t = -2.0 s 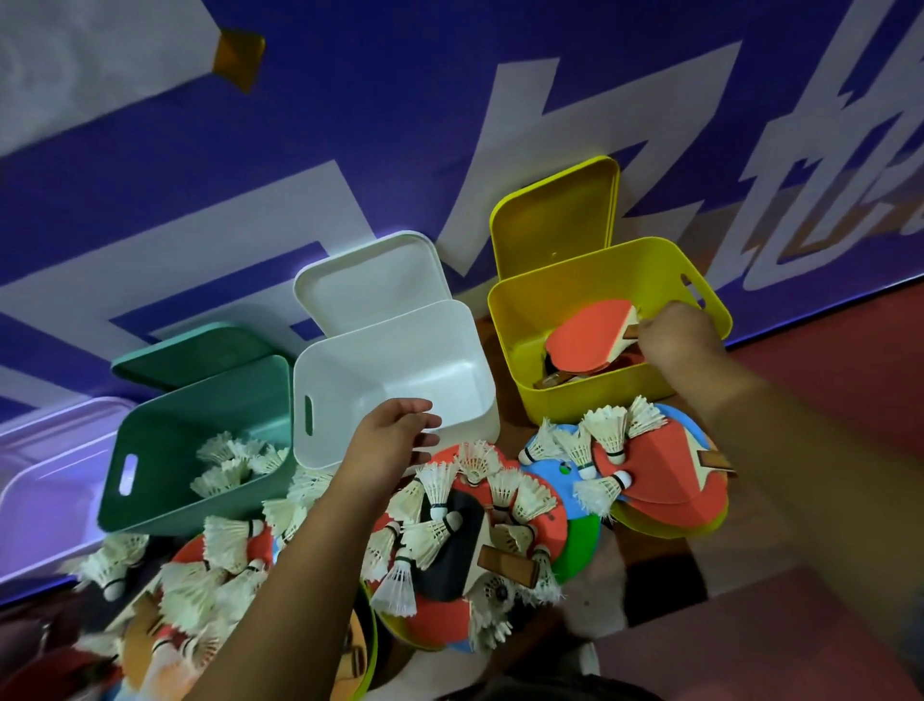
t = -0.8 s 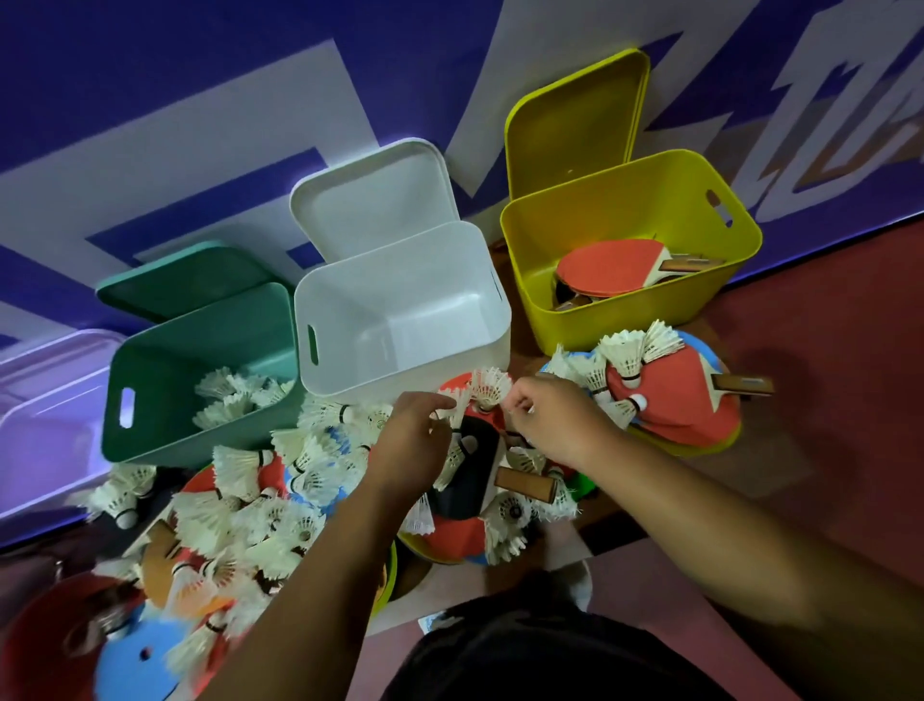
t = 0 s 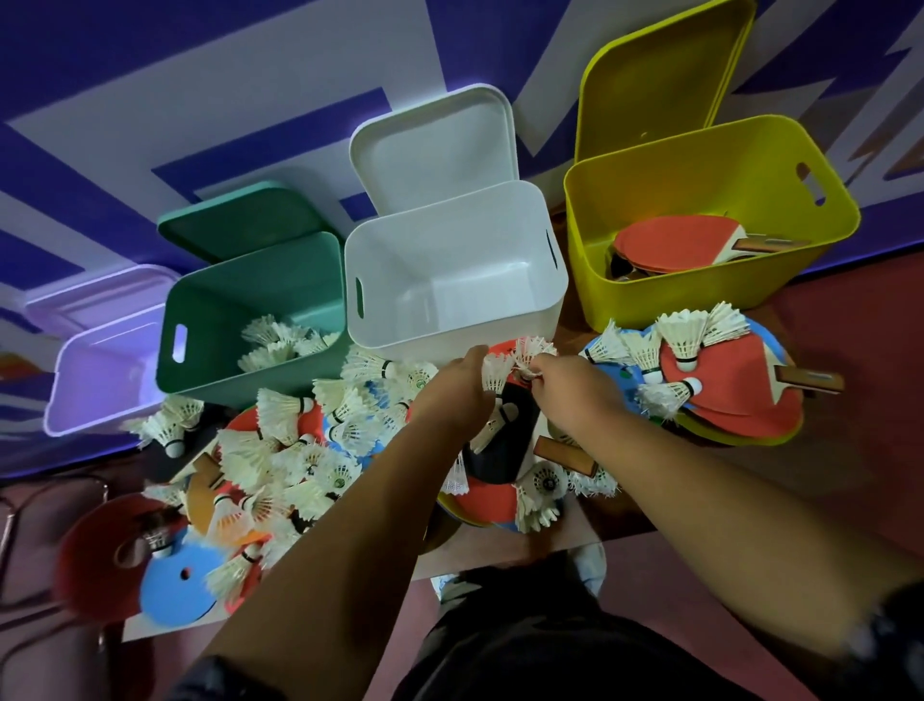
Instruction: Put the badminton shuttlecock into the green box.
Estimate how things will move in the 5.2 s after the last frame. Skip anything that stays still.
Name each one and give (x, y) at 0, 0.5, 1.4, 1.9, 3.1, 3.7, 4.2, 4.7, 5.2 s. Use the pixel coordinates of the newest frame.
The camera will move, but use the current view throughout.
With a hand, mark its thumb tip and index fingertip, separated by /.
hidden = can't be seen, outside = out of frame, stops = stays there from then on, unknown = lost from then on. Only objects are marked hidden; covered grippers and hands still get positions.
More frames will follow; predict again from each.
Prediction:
white shuttlecock: (494, 374) (495, 359) (196, 348) (217, 363) hidden hidden hidden hidden hidden
white shuttlecock: (531, 356) (530, 349) (307, 315) (313, 347) (313, 347) hidden hidden hidden hidden
white shuttlecock: hidden hidden (266, 413) (266, 413) (232, 444) (165, 383) (184, 374) hidden hidden
white shuttlecock: hidden hidden hidden hidden (259, 422) (209, 370) (253, 336) hidden hidden
left hand: (488, 392)/(484, 345) (493, 372)/(482, 374) (178, 355)/(187, 369) (191, 367)/(204, 371) (220, 493)/(229, 464) (113, 384)/(133, 398) (148, 382)/(162, 365) (103, 465)/(113, 468) (91, 560)/(93, 569)
right hand: (542, 379)/(535, 371) (544, 361)/(535, 354) (302, 332)/(286, 322) (304, 341)/(305, 327) (293, 416)/(288, 413) (228, 381)/(220, 382) (267, 350)/(259, 343) (229, 401)/(214, 406) (219, 466)/(193, 457)

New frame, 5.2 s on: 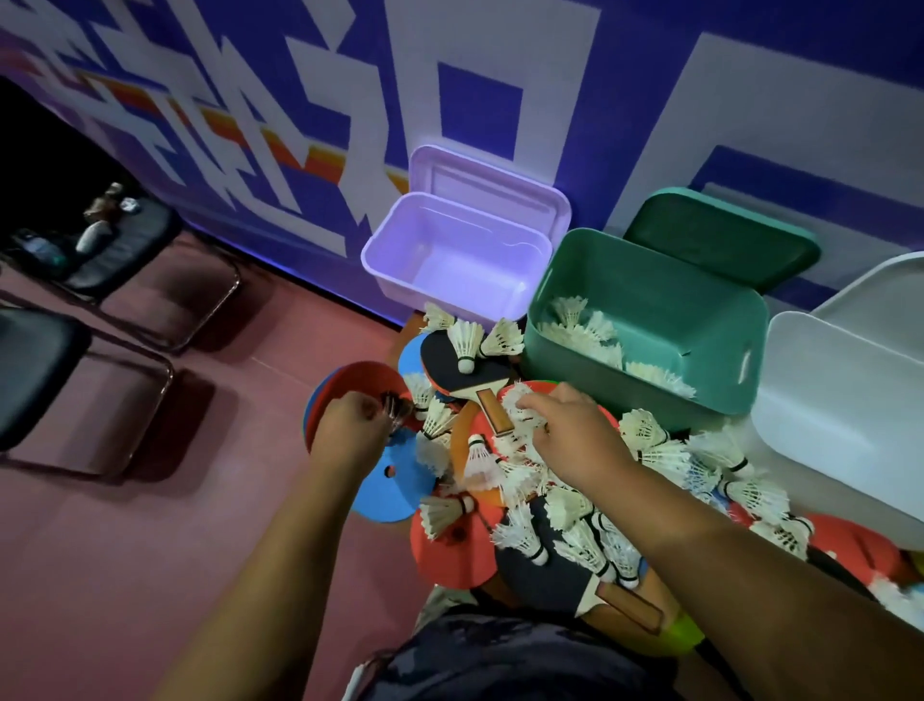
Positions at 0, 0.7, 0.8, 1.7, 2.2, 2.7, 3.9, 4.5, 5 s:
black shuttlecock: (396, 411) (395, 409) (391, 410) (502, 347) (586, 305) (587, 340) stops
white shuttlecock: (520, 403) (516, 402) (521, 404) (573, 394) (671, 389) (673, 387) (655, 368) stops
white shuttlecock: hidden hidden hidden hidden (587, 420) (587, 420) (587, 420) (585, 442) (603, 465)
left hand: (378, 423)/(378, 434) (396, 458)/(408, 430) (390, 459)/(404, 432) (482, 385)/(490, 383) (592, 337)/(612, 332) (551, 373)/(563, 376) (512, 427)/(526, 420) (515, 447)/(516, 423) (532, 454)/(530, 420)
right hand: (541, 433)/(518, 404) (560, 432)/(516, 394) (563, 435)/(527, 409) (588, 391)/(579, 380) (713, 389)/(706, 358) (718, 389)/(710, 373) (577, 486)/(562, 458) (607, 464)/(601, 443) (626, 481)/(617, 459)

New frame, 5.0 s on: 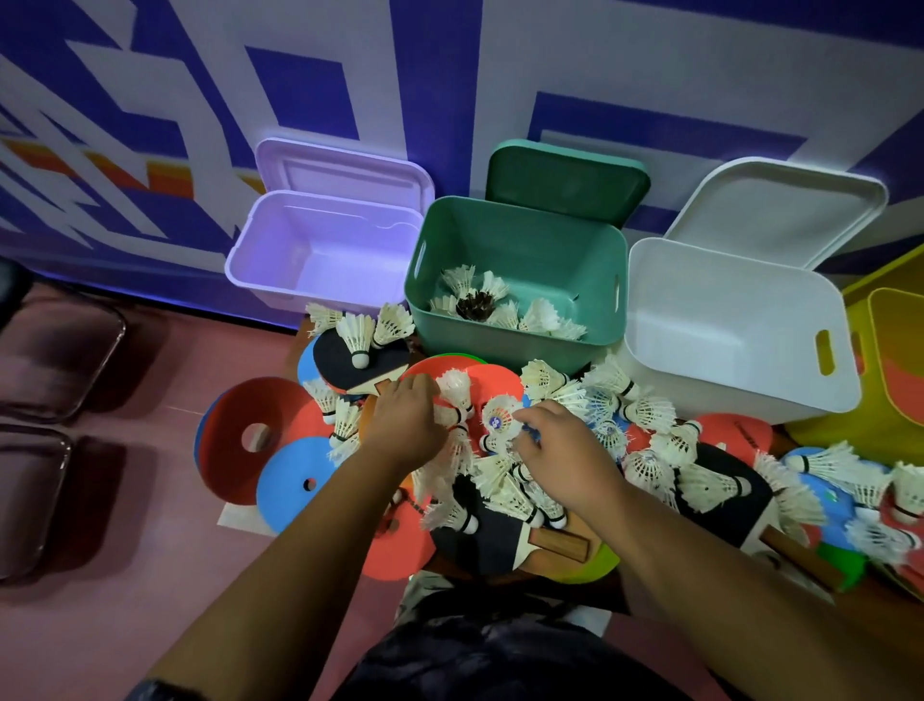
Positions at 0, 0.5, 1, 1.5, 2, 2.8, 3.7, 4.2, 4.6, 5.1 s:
white shuttlecock: (449, 416) (449, 339) (483, 291) (539, 297) hidden hidden hidden hidden hidden hidden
white shuttlecock: (501, 421) (541, 321) (550, 271) (550, 271) (550, 271) hidden hidden hidden hidden hidden
white plastic shuttlecock: (393, 455) (393, 455) (393, 455) (393, 455) (393, 455) (393, 455) (371, 446) (398, 403) (450, 360) (475, 294)
bunch of white shuttlecocks: hidden hidden hidden hidden hidden (452, 449) (424, 439) (478, 352) (528, 330) (568, 249)
left hand: (439, 428)/(432, 396) (446, 334)/(432, 335) (479, 275)/(463, 286) (520, 281)/(520, 285) (467, 358)/(474, 367) (375, 532)/(374, 531) (361, 490)/(361, 457) (388, 422)/(377, 438) (442, 371)/(428, 388) (469, 297)/(459, 314)
right hand: (526, 430)/(518, 412) (576, 345)/(565, 317) (593, 302)/(582, 288) (607, 365)/(592, 358) (550, 372)/(534, 372) (469, 464)/(464, 443) (445, 452)/(456, 436) (527, 372)/(509, 358) (568, 344)/(551, 339) (593, 289)/(590, 270)

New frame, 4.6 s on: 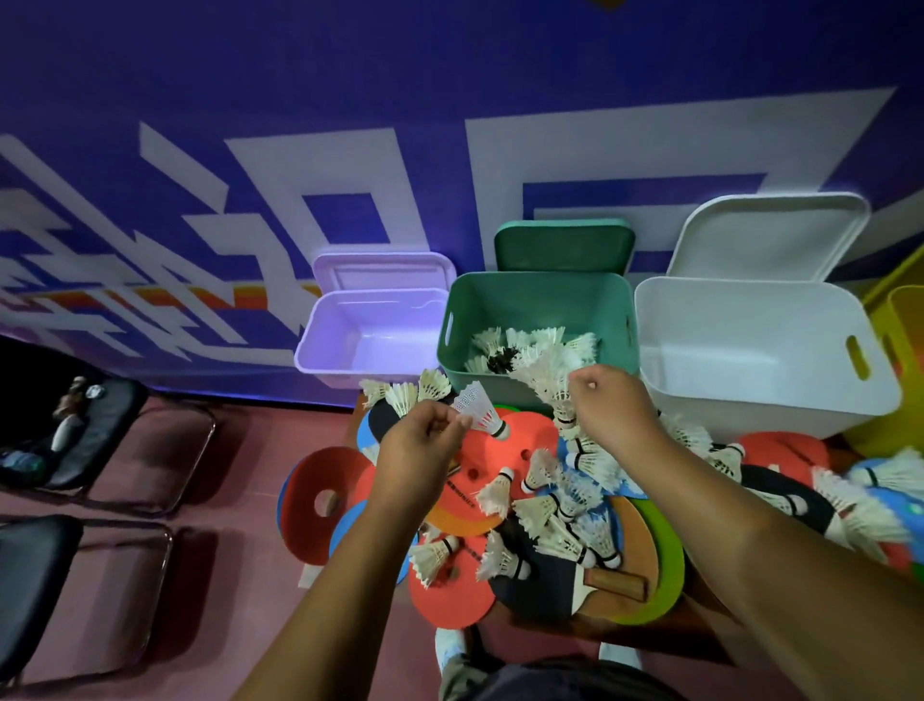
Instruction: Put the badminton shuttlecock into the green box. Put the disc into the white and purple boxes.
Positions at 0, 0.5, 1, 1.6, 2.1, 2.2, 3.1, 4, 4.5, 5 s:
white plastic shuttlecock: (479, 409) (494, 350) (510, 333) (517, 371) stops
bunch of white shuttlecocks: (547, 374) (572, 300) (587, 324) (550, 355) stops
stack of cone discs with red top: (325, 503) (325, 503) (325, 503) (325, 503) (325, 503) (325, 503) (333, 497) (421, 426) (555, 433) (565, 444)
left hand: (468, 416)/(459, 433) (484, 353)/(478, 368) (501, 333)/(498, 344) (473, 373)/(485, 373) (385, 452)/(398, 450) (370, 463)/(383, 462) (293, 513)/(292, 521) (355, 427)/(370, 448) (421, 463)/(416, 461) (426, 478)/(418, 475)
right hand: (579, 381)/(565, 379) (593, 331)/(591, 315) (606, 341)/(617, 326) (577, 368)/(566, 368) (484, 431)/(474, 441) (468, 434)/(458, 445) (399, 458)/(391, 468) (458, 385)/(448, 398) (599, 399)/(587, 408) (613, 410)/(598, 416)

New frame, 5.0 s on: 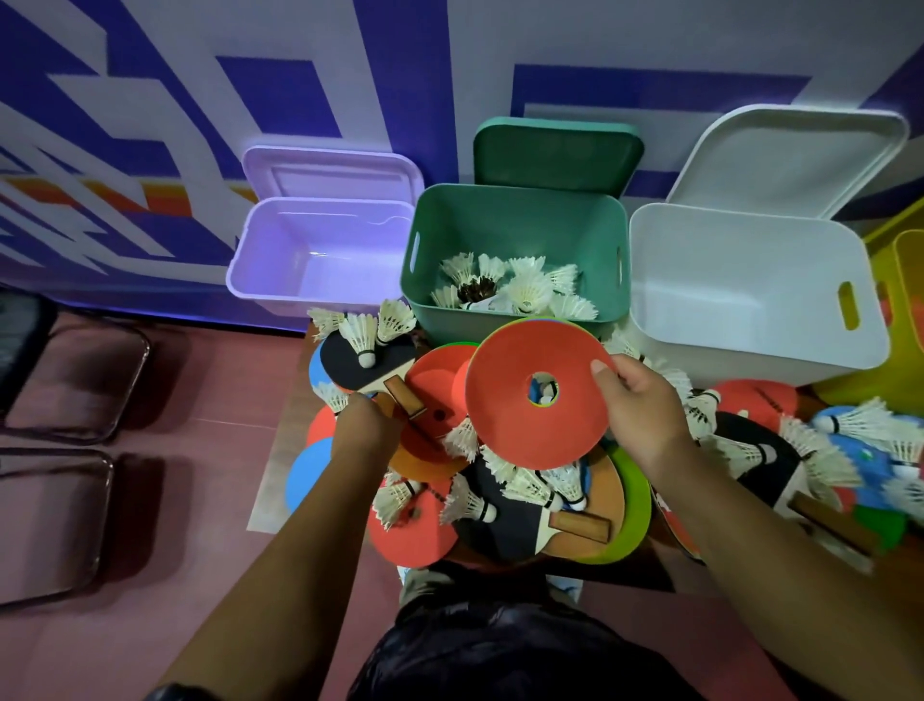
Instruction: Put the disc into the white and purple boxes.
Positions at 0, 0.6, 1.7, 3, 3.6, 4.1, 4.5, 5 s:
stack of cone discs with red top: (541, 392) (586, 376) (598, 383) (697, 320) (708, 318) stops
left hand: (387, 422)/(377, 419) (441, 373)/(438, 349) (489, 372)/(478, 373) (549, 358)/(559, 368) (436, 396)/(448, 401) (431, 392)/(441, 364) (431, 392)/(434, 365) (435, 380)/(436, 362)
right hand: (600, 359)/(583, 364) (657, 356)/(639, 365) (677, 365)/(662, 375) (794, 317)/(779, 307) (521, 373)/(511, 361) (505, 383)/(510, 349) (508, 381)/(508, 372) (512, 355)/(507, 357)

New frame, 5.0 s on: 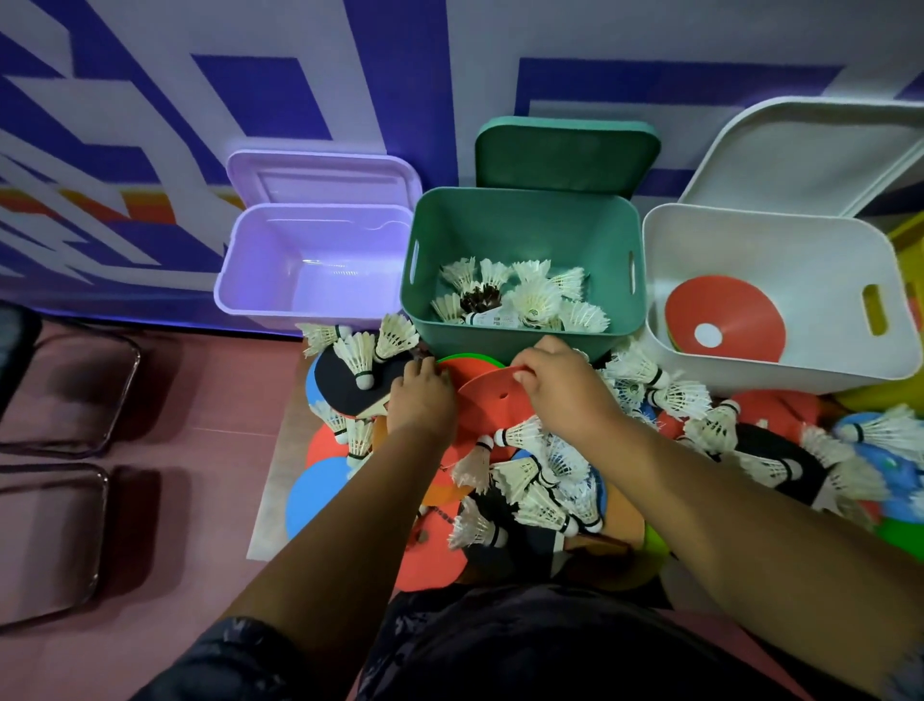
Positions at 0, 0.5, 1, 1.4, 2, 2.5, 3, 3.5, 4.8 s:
flat red disc: (498, 397) (511, 366) (523, 368) (529, 372) (525, 376) (528, 381) (532, 372) (544, 354) (570, 321)
flat red disc: (469, 433) (469, 433) (469, 433) (469, 433) (469, 433) (469, 433) (480, 429) (502, 416) (499, 376)
left hand: (440, 397)/(440, 377) (434, 414)/(434, 392) (442, 426)/(448, 387) (432, 439)/(437, 423) (445, 497)/(454, 437) (448, 480)/(450, 427) (483, 485)/(449, 409) (502, 453)/(459, 385) (439, 342)/(458, 339)
right hand: (522, 371)/(517, 374) (552, 357)/(545, 355) (567, 365)/(560, 365) (571, 370)/(566, 371) (564, 373)/(558, 374) (567, 378)/(560, 378) (572, 369)/(565, 372) (589, 352)/(581, 360) (639, 309)/(627, 321)

